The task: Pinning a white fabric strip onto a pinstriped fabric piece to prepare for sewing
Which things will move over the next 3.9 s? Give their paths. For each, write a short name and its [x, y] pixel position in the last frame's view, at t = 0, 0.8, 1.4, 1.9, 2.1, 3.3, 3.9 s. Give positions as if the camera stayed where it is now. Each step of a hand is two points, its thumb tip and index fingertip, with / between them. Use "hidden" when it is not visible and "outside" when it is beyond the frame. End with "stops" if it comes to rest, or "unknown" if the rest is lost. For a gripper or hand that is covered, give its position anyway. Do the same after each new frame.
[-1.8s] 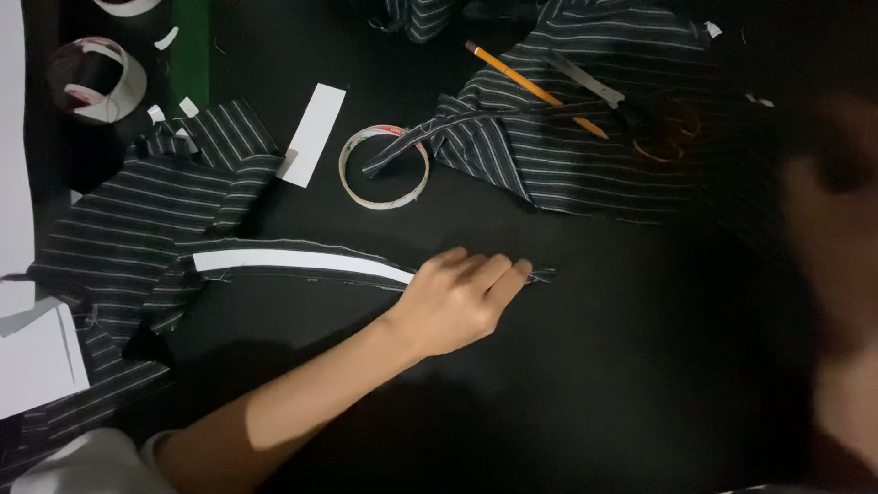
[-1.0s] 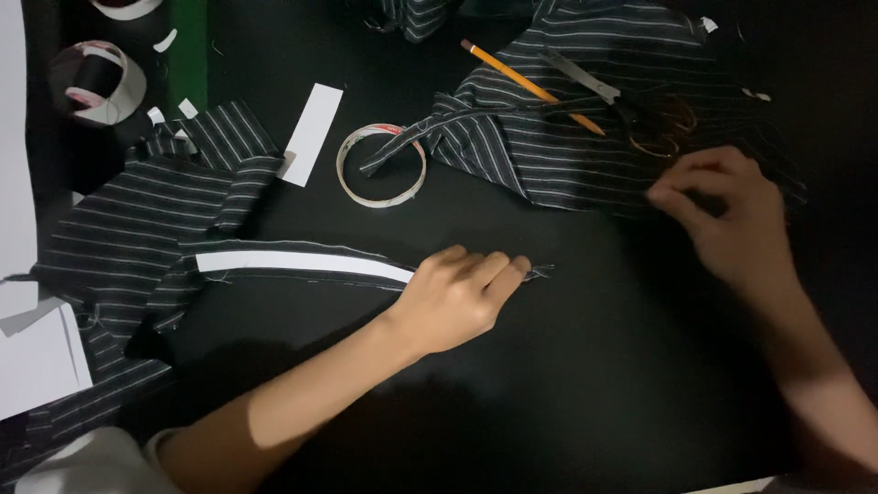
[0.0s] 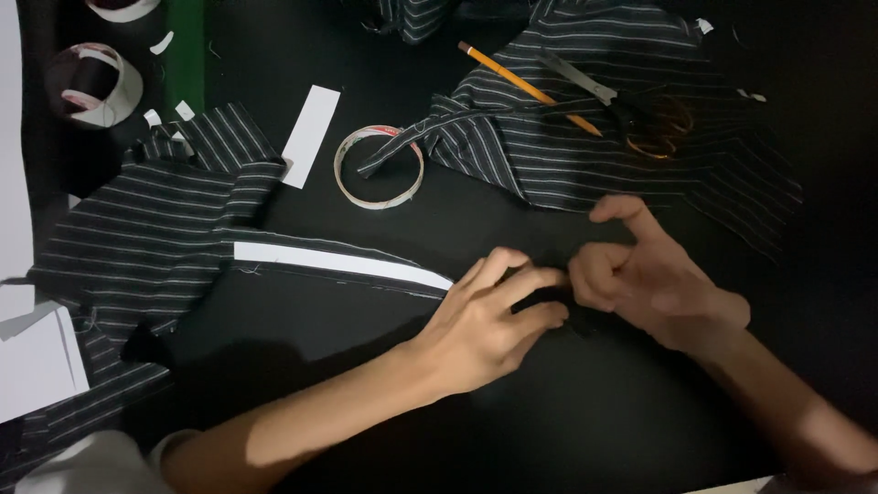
long pinstriped fabric band with white strip: [405, 273] [385, 263] [368, 258] [377, 255] [374, 255] [377, 264] [367, 253]
left hand: [548, 310]/[558, 317] [531, 283]/[542, 293] [520, 265]/[517, 274] [509, 268]/[503, 263] [521, 265]/[504, 244] [526, 276]/[520, 286] [516, 267]/[496, 279]
right hand: [653, 300]/[594, 224] [572, 292]/[557, 264] [603, 242]/[578, 248] [565, 272]/[561, 263] [565, 272]/[561, 262] [576, 283]/[548, 268] [599, 239]/[588, 225]

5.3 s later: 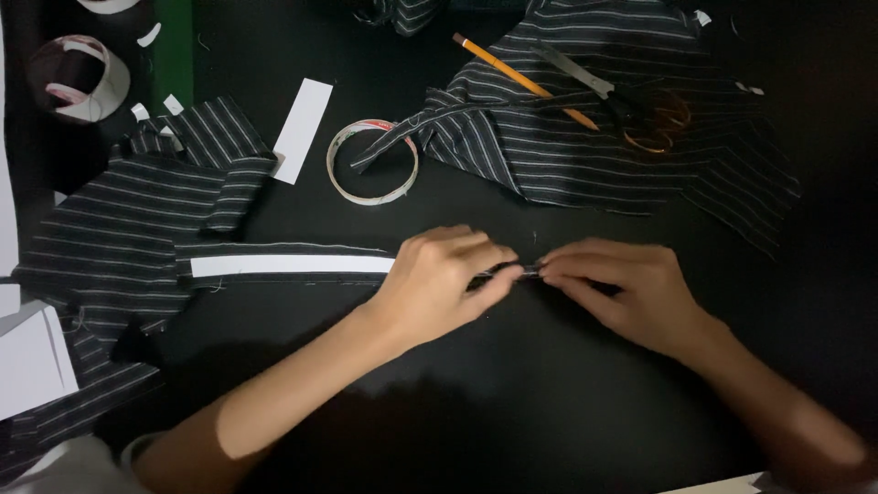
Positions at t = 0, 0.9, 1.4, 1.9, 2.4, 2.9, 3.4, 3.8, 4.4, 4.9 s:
long pinstriped fabric band with white strip: [361, 263] [357, 264] [353, 275] [354, 277] [352, 278] [354, 270] [355, 263] [361, 276] [341, 325] [341, 325]
thin metal sewing needle: hidden hidden hidden hidden hidden hidden [536, 266] [516, 290] hidden hidden
left hand: [513, 266]/[510, 266] [509, 266]/[511, 271] [519, 288]/[494, 302] [515, 284]/[488, 298] [514, 280]/[489, 297] [508, 276]/[491, 296] [509, 259]/[487, 279] [511, 272]/[491, 289] [512, 279]/[518, 283] [507, 281]/[514, 276]
right hand: [557, 284]/[540, 270] [546, 283]/[535, 271] [564, 265]/[554, 260] [558, 268]/[544, 268] [555, 268]/[541, 274] [539, 279]/[529, 278] [558, 257]/[548, 245] [533, 279]/[528, 269] [529, 270]/[530, 274] [525, 277]/[529, 273]

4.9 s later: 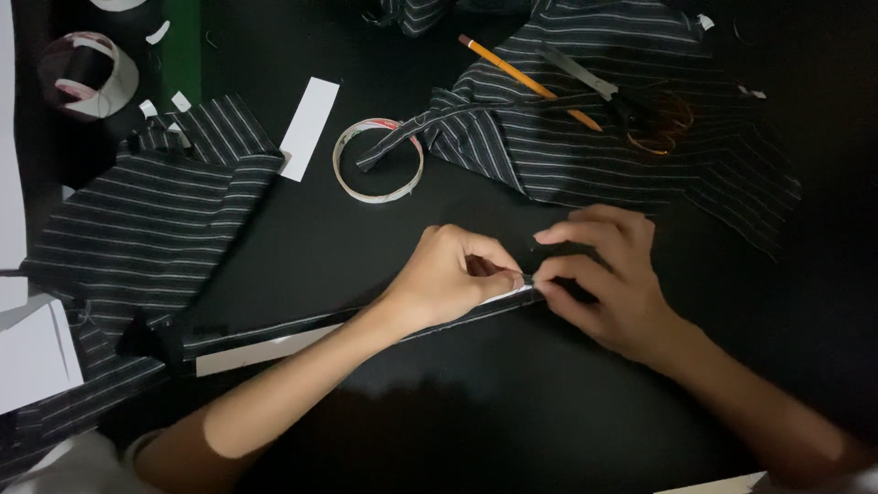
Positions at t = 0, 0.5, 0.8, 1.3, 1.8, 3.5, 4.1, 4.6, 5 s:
right hand: [533, 276]/[537, 272] [518, 327]/[550, 286] [526, 327]/[532, 328] [524, 286]/[525, 279] [632, 265]/[601, 279] unknown

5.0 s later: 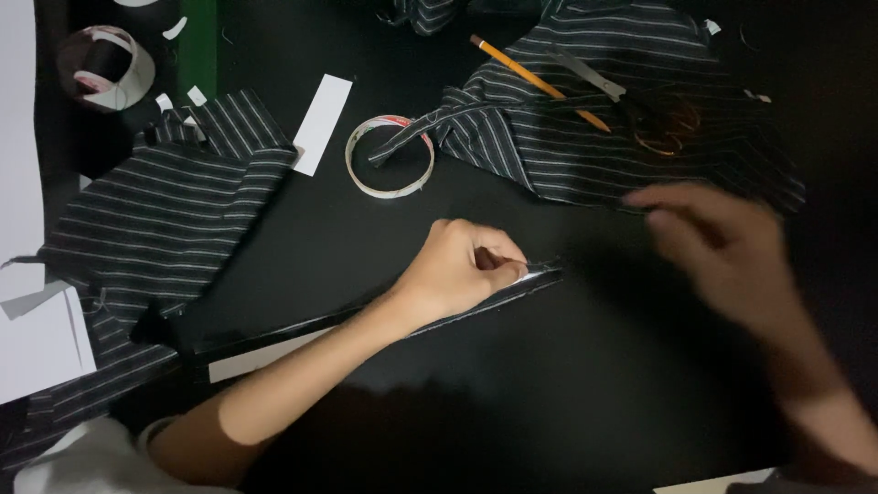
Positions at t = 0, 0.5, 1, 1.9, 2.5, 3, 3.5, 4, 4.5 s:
long pinstriped fabric band with white strip: [353, 320] [358, 314] [370, 274] [357, 289] [354, 290] [286, 317] [276, 317] [277, 316] [283, 320]
left hand: [521, 268]/[524, 274] [526, 273]/[535, 269] [517, 268]/[513, 285] [504, 263]/[513, 270] [497, 262]/[503, 273] [433, 264]/[442, 268] [419, 266]/[431, 266] [421, 268]/[432, 270] [424, 271]/[434, 278]
right hand: [655, 217]/[634, 199] [553, 279]/[548, 264] [565, 262]/[563, 256] [600, 228]/[584, 215] [582, 242]/[578, 240] [469, 252]/[469, 255] [460, 249]/[461, 251] [462, 253]/[464, 257] [455, 255]/[461, 261]

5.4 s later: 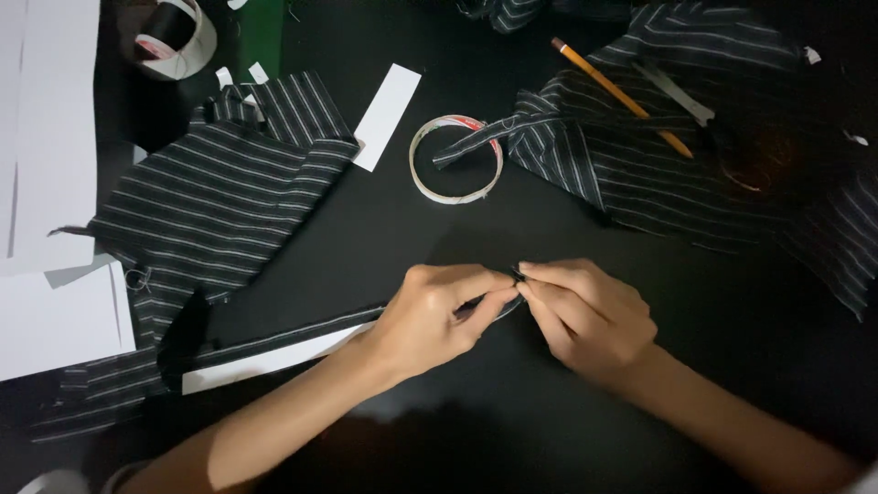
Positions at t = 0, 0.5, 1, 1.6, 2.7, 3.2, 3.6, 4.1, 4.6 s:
long pinstriped fabric band with white strip: [351, 331] [346, 327] [351, 318] [363, 312] [367, 305] [368, 306] [368, 298] [366, 301] [363, 306]
thin metal sewing needle: hidden [517, 267] [510, 257] [532, 270] hidden hidden hidden hidden [568, 221]
left hand: [505, 282]/[518, 296] [498, 272]/[514, 275] [492, 271]/[504, 261] [499, 279]/[520, 274] [500, 274]/[511, 276] [501, 276]/[512, 276] [502, 270]/[510, 270] [505, 275]/[512, 271] [502, 256]/[499, 259]
right hand: [522, 280]/[520, 281] [517, 270]/[528, 277] [526, 270]/[531, 283] [534, 274]/[539, 260] [577, 277]/[563, 259] unknown

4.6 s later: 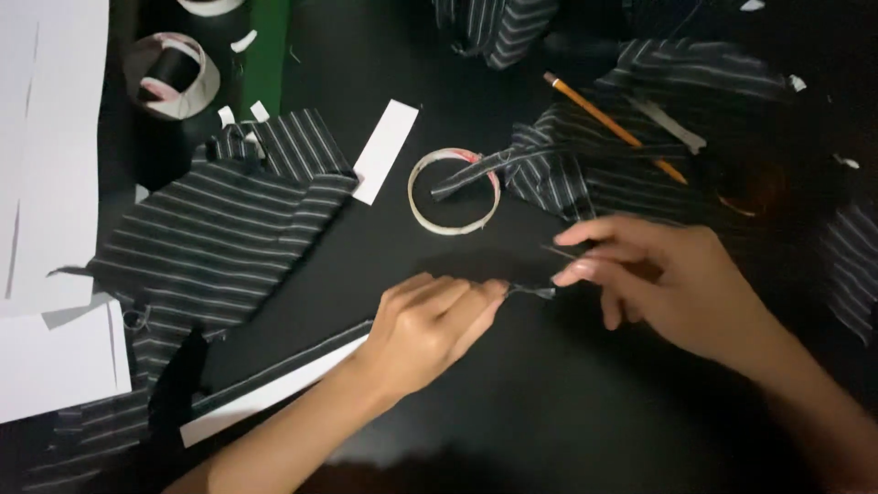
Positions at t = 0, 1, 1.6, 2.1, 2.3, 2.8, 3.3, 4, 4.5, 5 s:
long pinstriped fabric band with white strip: [357, 343] [349, 332] [346, 323] [349, 318] [353, 317] [348, 319] [358, 325] [350, 347] stops
thin metal sewing needle: [561, 252] [513, 284] [508, 279] [509, 283] [513, 291] hidden hidden hidden hidden hidden
left hand: [497, 288]/[494, 292] [494, 287]/[478, 304] [492, 283]/[466, 313] [481, 289]/[459, 321] [489, 292]/[473, 318] [502, 293]/[494, 309] [496, 294]/[509, 293] [502, 326]/[515, 325] [504, 335]/[508, 332] [501, 318]/[504, 318]
right hand: [580, 269]/[559, 242] [536, 284]/[519, 277] [538, 293]/[523, 285] [542, 293]/[519, 287] [541, 294]/[513, 300] [536, 300]/[508, 308] [532, 290]/[522, 281] [532, 318]/[524, 326] [525, 325]/[513, 322] [537, 284]/[528, 267]

